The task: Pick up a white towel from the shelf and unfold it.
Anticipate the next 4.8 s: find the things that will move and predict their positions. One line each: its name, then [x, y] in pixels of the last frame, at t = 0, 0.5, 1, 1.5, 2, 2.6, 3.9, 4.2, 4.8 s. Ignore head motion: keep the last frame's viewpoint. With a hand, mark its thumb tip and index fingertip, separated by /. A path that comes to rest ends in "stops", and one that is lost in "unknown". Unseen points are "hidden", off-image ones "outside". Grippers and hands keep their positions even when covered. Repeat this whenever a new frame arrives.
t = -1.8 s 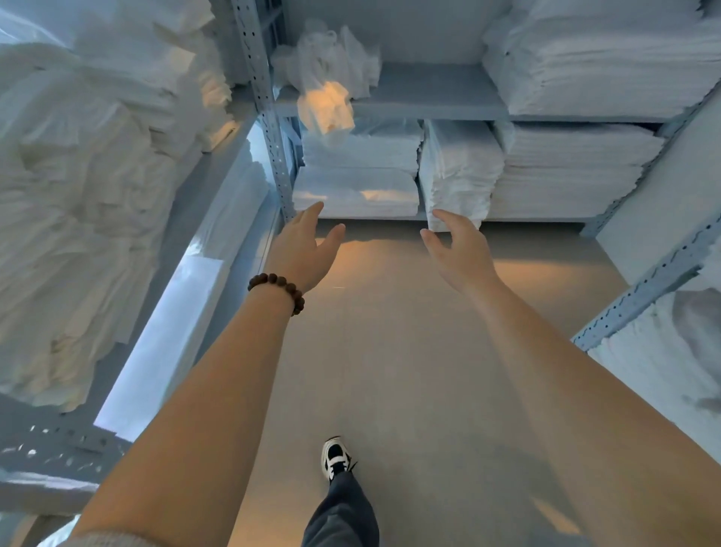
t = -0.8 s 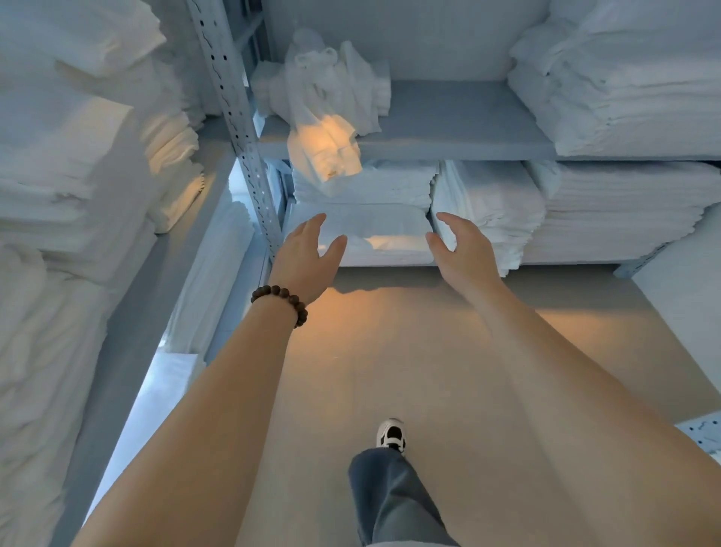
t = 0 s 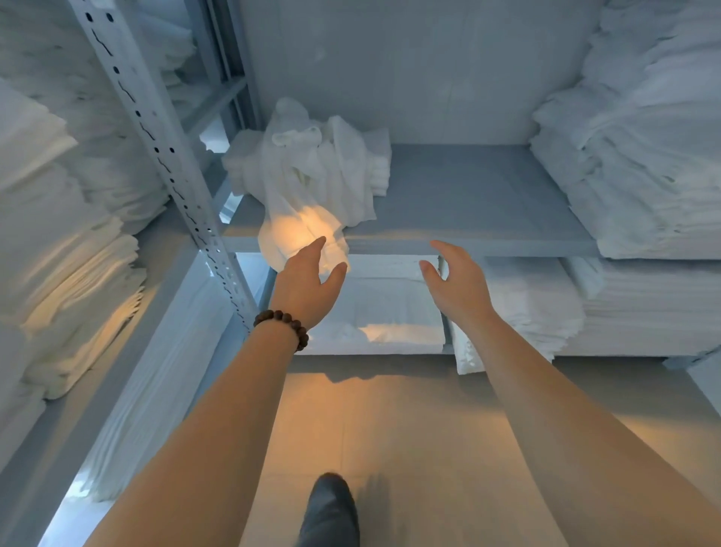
white towel: [304, 203] [304, 203] [304, 203] [304, 203] [304, 203] [315, 174] [324, 143] [361, 174] [377, 179]
left hand: [340, 260]/[321, 233] [325, 200]/[311, 184] [312, 143]/[300, 129] [310, 143]/[298, 131] [293, 137]/[290, 117] [289, 109]/[293, 111] [380, 98]/[380, 99] [440, 114]/[439, 116] [474, 112]/[471, 115]
right hand: [424, 259]/[430, 240] [384, 202]/[390, 191] [355, 150]/[362, 141] [353, 146]/[357, 139] [315, 129]/[321, 120] [343, 104]/[342, 110] [458, 104]/[454, 110] [512, 122]/[506, 126] [489, 115]/[483, 120]

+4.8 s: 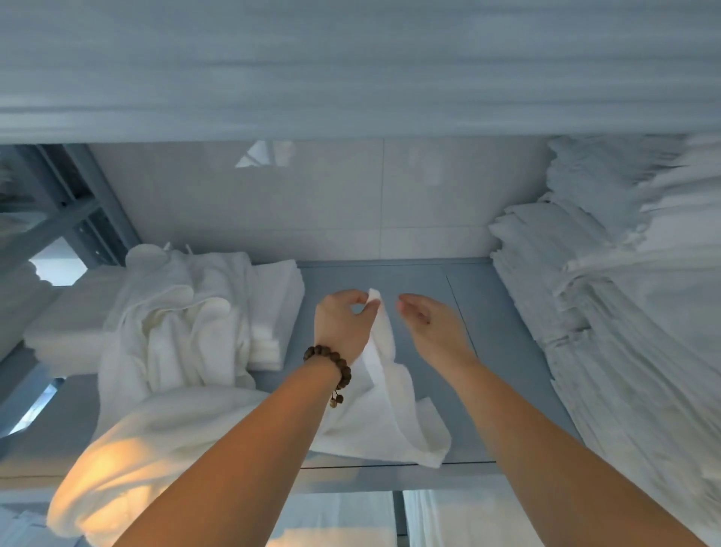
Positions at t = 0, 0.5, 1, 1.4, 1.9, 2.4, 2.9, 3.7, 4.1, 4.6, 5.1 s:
white towel: [208, 420] [348, 412] [396, 404] [406, 399] [354, 387] [338, 383] [357, 370] [376, 400] [366, 395] [374, 367] [387, 376]
left hand: [375, 296]/[373, 297] [361, 313]/[361, 300] [407, 311]/[405, 315] [376, 326]/[377, 328] [329, 280]/[333, 277] [343, 281]/[340, 278] [320, 306]/[321, 307] [375, 276]/[367, 296] [362, 289]/[365, 285] [319, 306]/[329, 306] [342, 289]/[347, 289]
right hand: [399, 302]/[395, 300] [381, 290]/[368, 296] [435, 297]/[430, 298] [526, 292]/[520, 292] [424, 286]/[419, 284] [367, 281]/[357, 278] [453, 264]/[445, 260] [407, 293]/[402, 291] [378, 299]/[373, 295] [438, 249]/[431, 245] [441, 272]/[439, 268]

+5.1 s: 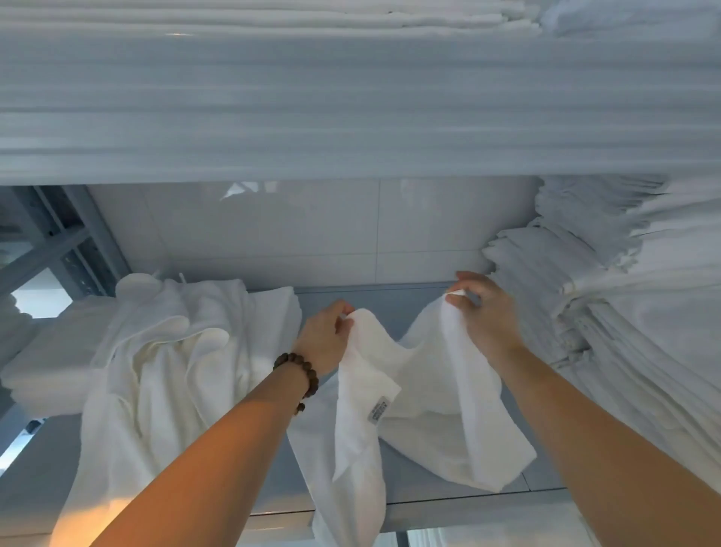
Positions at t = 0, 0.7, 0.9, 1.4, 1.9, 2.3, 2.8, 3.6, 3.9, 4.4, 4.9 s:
white towel: [394, 406] [400, 405] [400, 412] [379, 427] [389, 424] [370, 434] [307, 487] outside outside outside outside
left hand: [349, 318]/[354, 317] [347, 324]/[351, 326] [356, 312]/[354, 316] [395, 307]/[401, 319] [367, 316]/[382, 310] [325, 300]/[341, 297] [259, 316]/[276, 307] outside outside unknown
right hand: [449, 298]/[447, 294] [439, 292]/[435, 291] [448, 295]/[445, 293] [393, 319]/[391, 304] [384, 331]/[382, 317] [344, 339]/[350, 332] [286, 378]/[312, 376] outside outside outside outside

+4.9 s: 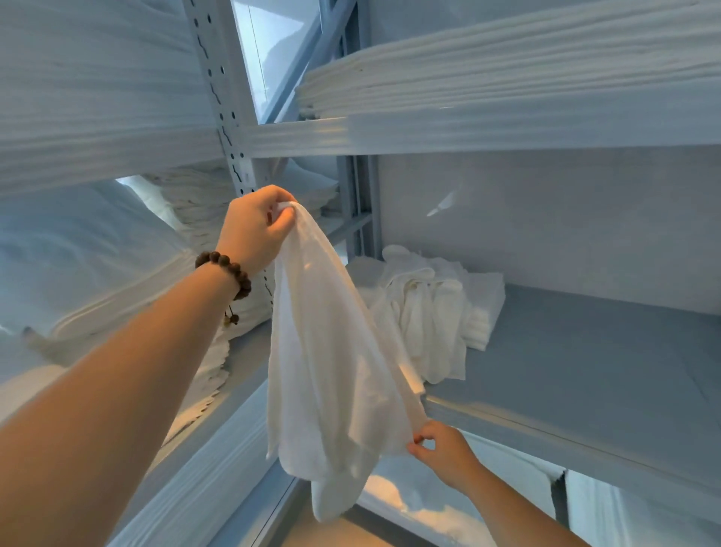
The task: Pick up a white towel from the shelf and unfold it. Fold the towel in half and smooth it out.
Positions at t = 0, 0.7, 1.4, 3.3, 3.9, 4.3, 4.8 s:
white towel: [336, 372] [352, 394] [501, 396] [648, 409] [641, 411] [618, 394] [577, 375]
left hand: [288, 206]/[294, 207] [251, 260]/[257, 259] [366, 285]/[371, 286] [544, 306]/[547, 302] [644, 320]/[653, 314] [616, 323]/[642, 318] [567, 290]/[587, 290]
right hand: [405, 444]/[410, 448] [522, 389]/[525, 393] outside outside [652, 328]/[648, 325] [704, 347]/[670, 326] [679, 363]/[671, 350]

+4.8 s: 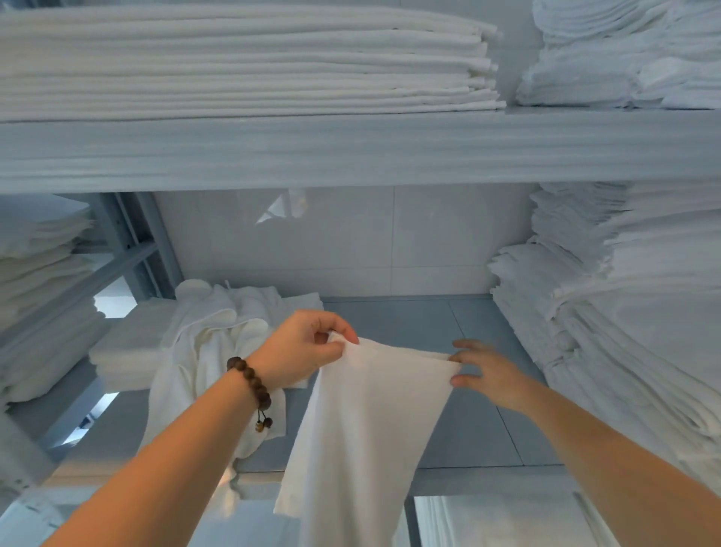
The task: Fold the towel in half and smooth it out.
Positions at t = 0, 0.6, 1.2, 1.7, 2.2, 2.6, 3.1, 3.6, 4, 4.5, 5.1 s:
white towel: [366, 434] [381, 451] [440, 459] [446, 435] [414, 394] [409, 405] [417, 431] [411, 416] [406, 390] [402, 378] [404, 375]
left hand: [339, 343]/[355, 344] [290, 354]/[303, 348] [350, 352]/[364, 356] [350, 351]/[373, 338] [388, 341]/[372, 317] [383, 353]/[371, 334] [405, 389]/[395, 365] [417, 431]/[405, 399] [406, 382]/[397, 360] [388, 390]/[388, 384] [359, 421]/[366, 418]
right hand: [450, 381]/[444, 366] [461, 355]/[462, 350] [534, 357]/[529, 338] [539, 350]/[525, 353] [449, 333]/[451, 323] [433, 351]/[438, 338] [432, 392]/[432, 369] [417, 418]/[423, 391] [408, 374]/[411, 354] [412, 383]/[410, 367] [454, 446]/[453, 429]

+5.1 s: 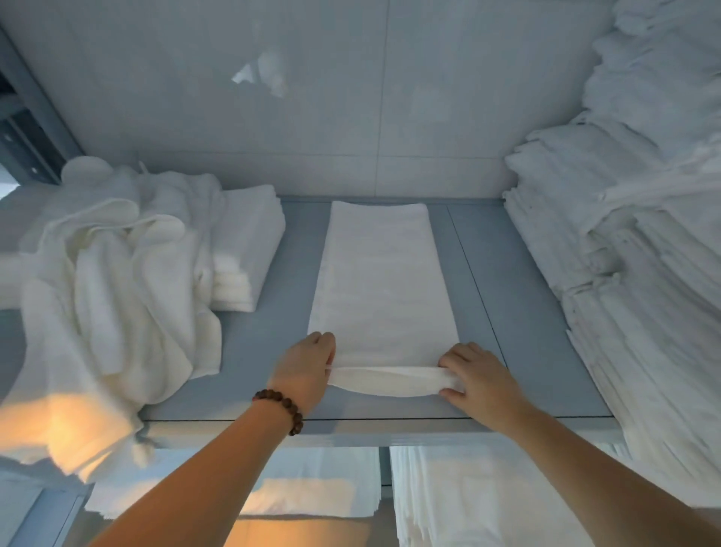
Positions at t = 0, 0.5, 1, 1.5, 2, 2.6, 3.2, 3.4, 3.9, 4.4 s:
white towel: [383, 302] [381, 296] [383, 305] [401, 331] [399, 332] [392, 334] [386, 339] [383, 328] [392, 319] [393, 311]
left hand: [318, 361]/[326, 358] [311, 366]/[334, 351] [322, 374]/[341, 354] [345, 413]/[355, 378] [355, 330]/[367, 327] [333, 325]/[340, 316] [340, 290]/[342, 284] [348, 287]/[347, 278] [375, 270]/[366, 249] [370, 250]/[354, 230]
right hand: [442, 394]/[443, 373] [461, 403]/[459, 378] [465, 405]/[463, 385] [502, 425]/[455, 373] [424, 390]/[419, 355] [382, 365]/[391, 325] [374, 317]/[377, 287] [381, 296]/[382, 273] [389, 266]/[385, 248] [386, 248]/[391, 230]

